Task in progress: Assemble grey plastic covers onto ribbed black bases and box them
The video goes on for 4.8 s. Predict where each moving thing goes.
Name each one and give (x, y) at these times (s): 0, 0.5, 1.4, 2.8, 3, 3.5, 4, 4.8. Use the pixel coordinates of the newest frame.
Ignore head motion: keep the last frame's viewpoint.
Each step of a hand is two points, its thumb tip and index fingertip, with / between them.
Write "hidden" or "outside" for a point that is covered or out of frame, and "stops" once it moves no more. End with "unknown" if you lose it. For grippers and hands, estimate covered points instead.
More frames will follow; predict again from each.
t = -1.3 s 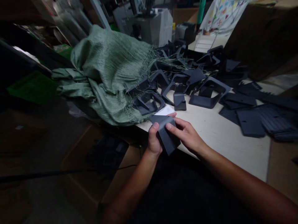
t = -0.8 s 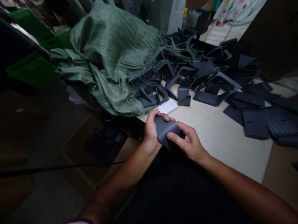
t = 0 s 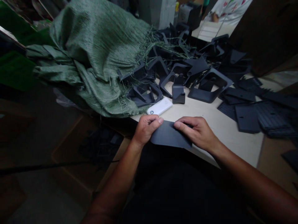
grey plastic cover with base: (170, 135) (174, 134) (159, 128) (157, 137) (161, 134) (170, 144) (170, 126) (161, 133)
left hand: (164, 118)/(155, 130) (164, 121)/(163, 129) (145, 110)/(158, 117) (146, 117)/(151, 117) (147, 116)/(154, 119) (159, 127)/(157, 140) (154, 126)/(157, 131) (152, 118)/(162, 121)
right hand: (173, 127)/(172, 130) (173, 118)/(183, 132) (163, 140)/(162, 139) (166, 132)/(161, 131) (170, 127)/(164, 127) (168, 127)/(165, 129) (178, 121)/(172, 127) (161, 142)/(161, 140)

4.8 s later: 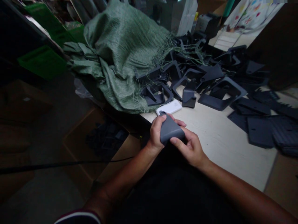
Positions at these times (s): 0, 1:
grey plastic cover with base: (170, 130) (161, 141)
left hand: (163, 115)/(172, 119) (146, 122)/(155, 126)
right hand: (170, 138)/(170, 137) (165, 139)/(167, 146)

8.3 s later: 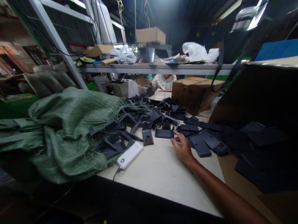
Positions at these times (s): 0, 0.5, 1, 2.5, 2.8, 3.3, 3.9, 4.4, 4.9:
ribbed black plastic base: (155, 117) (153, 116) (168, 122) (142, 206) (141, 217) outside outside outside outside
grey plastic cover with keyhole: hidden hidden hidden (220, 138) (209, 138) (200, 144) (203, 151) (217, 150) (172, 161)
right hand: (172, 139)/(172, 131) (156, 112)/(156, 113) (174, 121)/(174, 118) (217, 134)/(225, 133) (205, 135)/(211, 132) (195, 142)/(199, 133) (197, 159)/(203, 143) (213, 149)/(214, 143) (174, 155)/(176, 149)

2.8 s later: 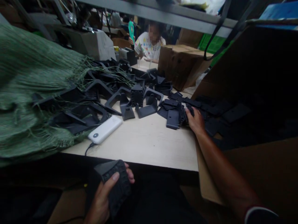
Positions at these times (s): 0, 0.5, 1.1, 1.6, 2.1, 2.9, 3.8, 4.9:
ribbed black plastic base: (115, 185) (108, 196) (110, 193) (107, 192) (103, 194) (102, 177) (89, 187) hidden
grey plastic cover with keyhole: (189, 113) (180, 118) (182, 124) (195, 122) (151, 134) (122, 155) (98, 178) (104, 186)
left hand: (120, 170)/(126, 166) (113, 179)/(120, 176) (118, 176)/(125, 173) (112, 176)/(123, 171) (76, 179)/(116, 169) (69, 170)/(101, 154) (76, 171)/(103, 154) (93, 161)/(96, 157)
right hand: (186, 110)/(191, 107) (176, 117)/(181, 108) (176, 131)/(183, 117) (192, 121)/(194, 116) (155, 128)/(157, 122) (125, 166)/(122, 145) (100, 181)/(104, 158) (96, 196)/(107, 184)

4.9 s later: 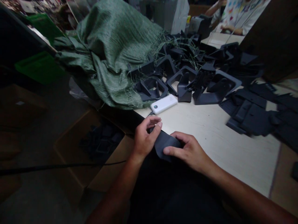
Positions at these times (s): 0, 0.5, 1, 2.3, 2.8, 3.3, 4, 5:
grey plastic cover with keyhole: (167, 146) (169, 149) (174, 143) (156, 101) (148, 113) (152, 111) (148, 115) (153, 122)
left hand: (162, 123)/(162, 122) (161, 124)/(156, 138) (160, 127)/(157, 139) (141, 102)/(148, 109) (144, 95)/(159, 102) (147, 99)/(153, 101) (141, 104)/(150, 106) (137, 109)/(145, 109)
right hand: (162, 149)/(166, 145) (172, 138)/(172, 142) (174, 124)/(185, 139) (160, 95)/(157, 109) (152, 123)/(154, 127) (154, 108)/(150, 116) (142, 122)/(145, 123) (157, 109)/(160, 122)

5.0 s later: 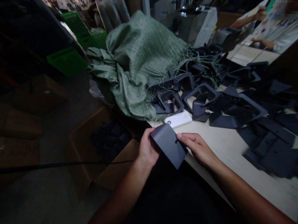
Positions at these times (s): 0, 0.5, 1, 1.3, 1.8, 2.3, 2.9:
grey plastic cover with keyhole: (169, 145) (163, 144) (171, 148) (175, 155) (170, 138) (168, 150) (165, 144)
right hand: (177, 136)/(176, 147) (171, 148)/(167, 148) (178, 140)/(173, 145) (176, 136)/(174, 143) (185, 136)/(182, 143) (172, 156)/(166, 155) (165, 150)/(163, 149)

